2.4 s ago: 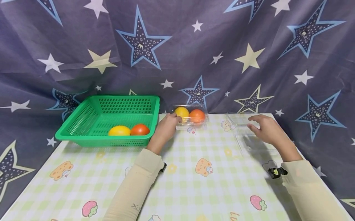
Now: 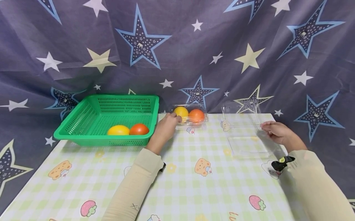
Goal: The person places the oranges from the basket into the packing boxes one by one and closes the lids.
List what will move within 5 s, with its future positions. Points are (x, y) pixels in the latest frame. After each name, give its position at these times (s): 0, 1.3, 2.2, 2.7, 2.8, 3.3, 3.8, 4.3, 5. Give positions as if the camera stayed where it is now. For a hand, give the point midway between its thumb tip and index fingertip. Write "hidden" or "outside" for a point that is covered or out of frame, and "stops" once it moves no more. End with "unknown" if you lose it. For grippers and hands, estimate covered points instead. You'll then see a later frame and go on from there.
clear plastic clamshell box: hidden (234, 129) (221, 131) (215, 131) (214, 131) (209, 131) (204, 131) (200, 130) (197, 130)

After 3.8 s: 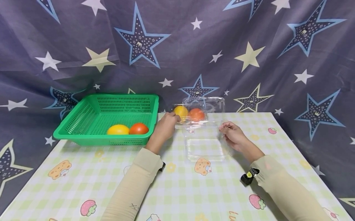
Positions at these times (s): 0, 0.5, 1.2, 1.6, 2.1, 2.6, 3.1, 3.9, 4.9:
clear plastic clamshell box: (204, 130) (200, 130) (196, 130) (195, 130) (192, 130) stops
reddish orange: (139, 130) (139, 130) (139, 130) (139, 130) (139, 130) (140, 128) (142, 127) (138, 121) (145, 112)
left hand: (172, 122) (171, 123) (166, 118) (149, 117) (140, 124) (139, 129) (142, 129) (138, 122) (147, 113)
right hand: (216, 128) (212, 127) (208, 127) (207, 127) (204, 128) stops

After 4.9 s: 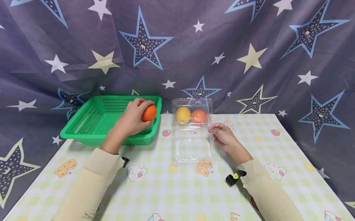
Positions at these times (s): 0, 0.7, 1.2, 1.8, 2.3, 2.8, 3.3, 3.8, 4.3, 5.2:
reddish orange: (148, 113) (168, 121) (181, 131) (189, 140) (188, 141) (189, 145) (202, 148) stops
left hand: (149, 113) (170, 124) (182, 134) (189, 144) (189, 143) (188, 142) (169, 130) (145, 123) (133, 122) (132, 126)

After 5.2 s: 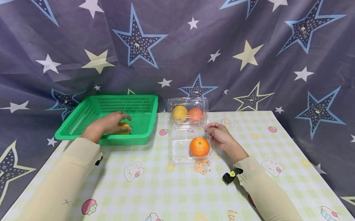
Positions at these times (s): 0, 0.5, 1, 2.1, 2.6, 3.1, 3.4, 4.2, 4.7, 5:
yellow orange: (122, 128) (121, 128) (123, 125) (138, 113) (155, 114) (171, 123) (178, 130) (187, 140) stops
left hand: (128, 126) (122, 128) (124, 128) (139, 116) (157, 117) (171, 126) (179, 132) (188, 142) stops

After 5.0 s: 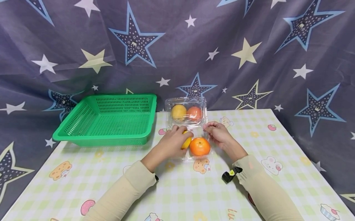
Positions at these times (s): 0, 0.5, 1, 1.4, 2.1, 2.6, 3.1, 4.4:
clear plastic clamshell box: (189, 128) (189, 127) (188, 129) (188, 130) (189, 130) (189, 131) (190, 133) (189, 141)
left hand: (185, 143) (185, 141) (177, 117) (169, 102) (167, 100) (167, 104) (168, 111) (168, 135)
right hand: (200, 126) (200, 126) (200, 126) (201, 126) (201, 126) (200, 126) (203, 125) (206, 135)

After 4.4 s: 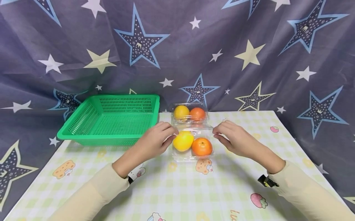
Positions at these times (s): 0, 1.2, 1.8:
left hand: (172, 136) (172, 156) (170, 152)
right hand: (210, 136) (209, 152) (210, 149)

